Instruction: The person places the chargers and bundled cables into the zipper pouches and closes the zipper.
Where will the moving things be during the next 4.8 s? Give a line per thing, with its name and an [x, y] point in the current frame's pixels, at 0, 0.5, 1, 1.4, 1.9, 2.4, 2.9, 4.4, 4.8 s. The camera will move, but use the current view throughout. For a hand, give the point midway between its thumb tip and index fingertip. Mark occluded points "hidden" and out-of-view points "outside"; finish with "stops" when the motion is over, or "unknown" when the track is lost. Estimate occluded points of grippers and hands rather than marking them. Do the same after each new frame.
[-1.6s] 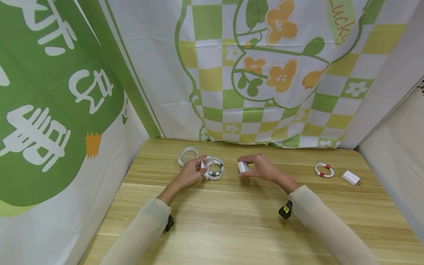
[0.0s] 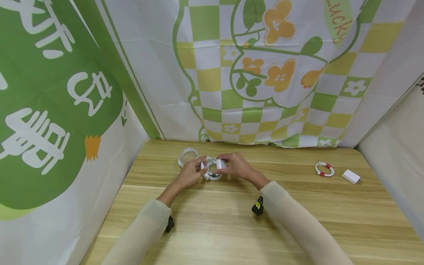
left hand: [202, 162] [202, 162] [202, 162] [202, 162] [202, 161] [205, 160] [209, 157] stops

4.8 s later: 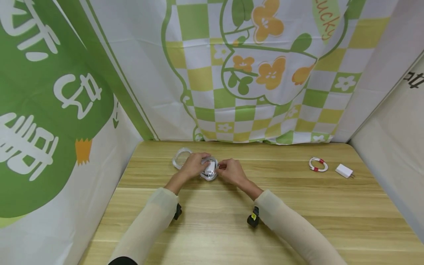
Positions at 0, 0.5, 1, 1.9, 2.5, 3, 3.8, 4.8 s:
clear round zipper pouch: [209, 169] [213, 170] [220, 170] [224, 170] stops
white charger: [211, 166] [214, 168] [220, 168] [221, 168] [222, 169] stops
left hand: [205, 158] [204, 161] [206, 167] [216, 165] [218, 169] stops
right hand: [211, 167] [215, 164] [220, 160] [227, 160] [231, 167] [228, 173] [222, 177] [223, 176]

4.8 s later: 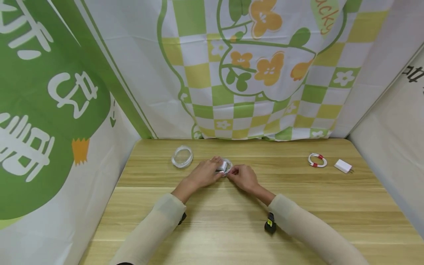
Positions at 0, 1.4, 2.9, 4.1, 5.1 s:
right hand: [222, 174] [228, 165] [226, 172] [225, 162] [227, 170]

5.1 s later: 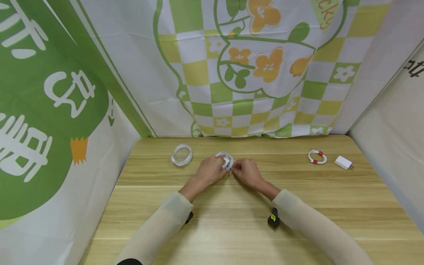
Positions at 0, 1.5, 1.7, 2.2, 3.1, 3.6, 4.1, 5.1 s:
right hand: [227, 168] [229, 159] [228, 158] [229, 162] [227, 171] [230, 167] [231, 162] [230, 168]

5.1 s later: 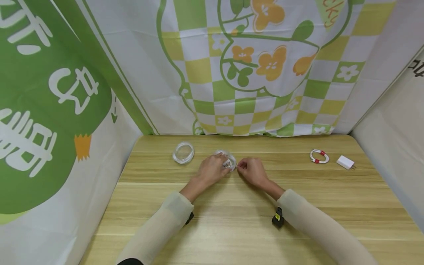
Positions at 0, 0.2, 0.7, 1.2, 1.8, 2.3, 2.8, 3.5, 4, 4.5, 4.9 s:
clear round zipper pouch: [227, 160] [227, 160] [227, 158] [228, 157] [228, 155] [229, 152] stops
left hand: [223, 163] [224, 162] [225, 161] [226, 160] [225, 160] [225, 155] [226, 154] [223, 151] [211, 149] [198, 148] [191, 149]
right hand: [232, 167] [230, 168] [230, 168] [233, 162] [232, 157] [233, 155] [234, 153] [239, 153] [249, 153] [261, 152] [274, 151]

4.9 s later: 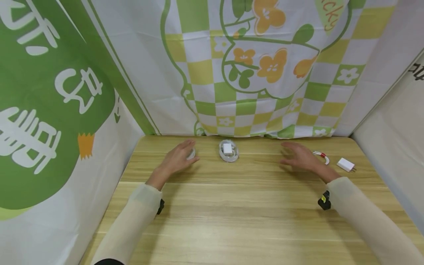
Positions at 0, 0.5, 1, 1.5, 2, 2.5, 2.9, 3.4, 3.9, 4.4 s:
clear round zipper pouch: [188, 153] [188, 153] [187, 152] [186, 152] [187, 152] [187, 153] [189, 153] [194, 157] [196, 159] [196, 159]
coiled white cable with red ties: [321, 158] [321, 158] [318, 157] [318, 157] [318, 158] [317, 158] [315, 158] [310, 155] [302, 153] [292, 151]
right hand: [274, 152] [293, 153] [303, 156] [304, 158] [304, 158] [304, 158] [302, 158] [297, 154] [290, 153] [279, 151]

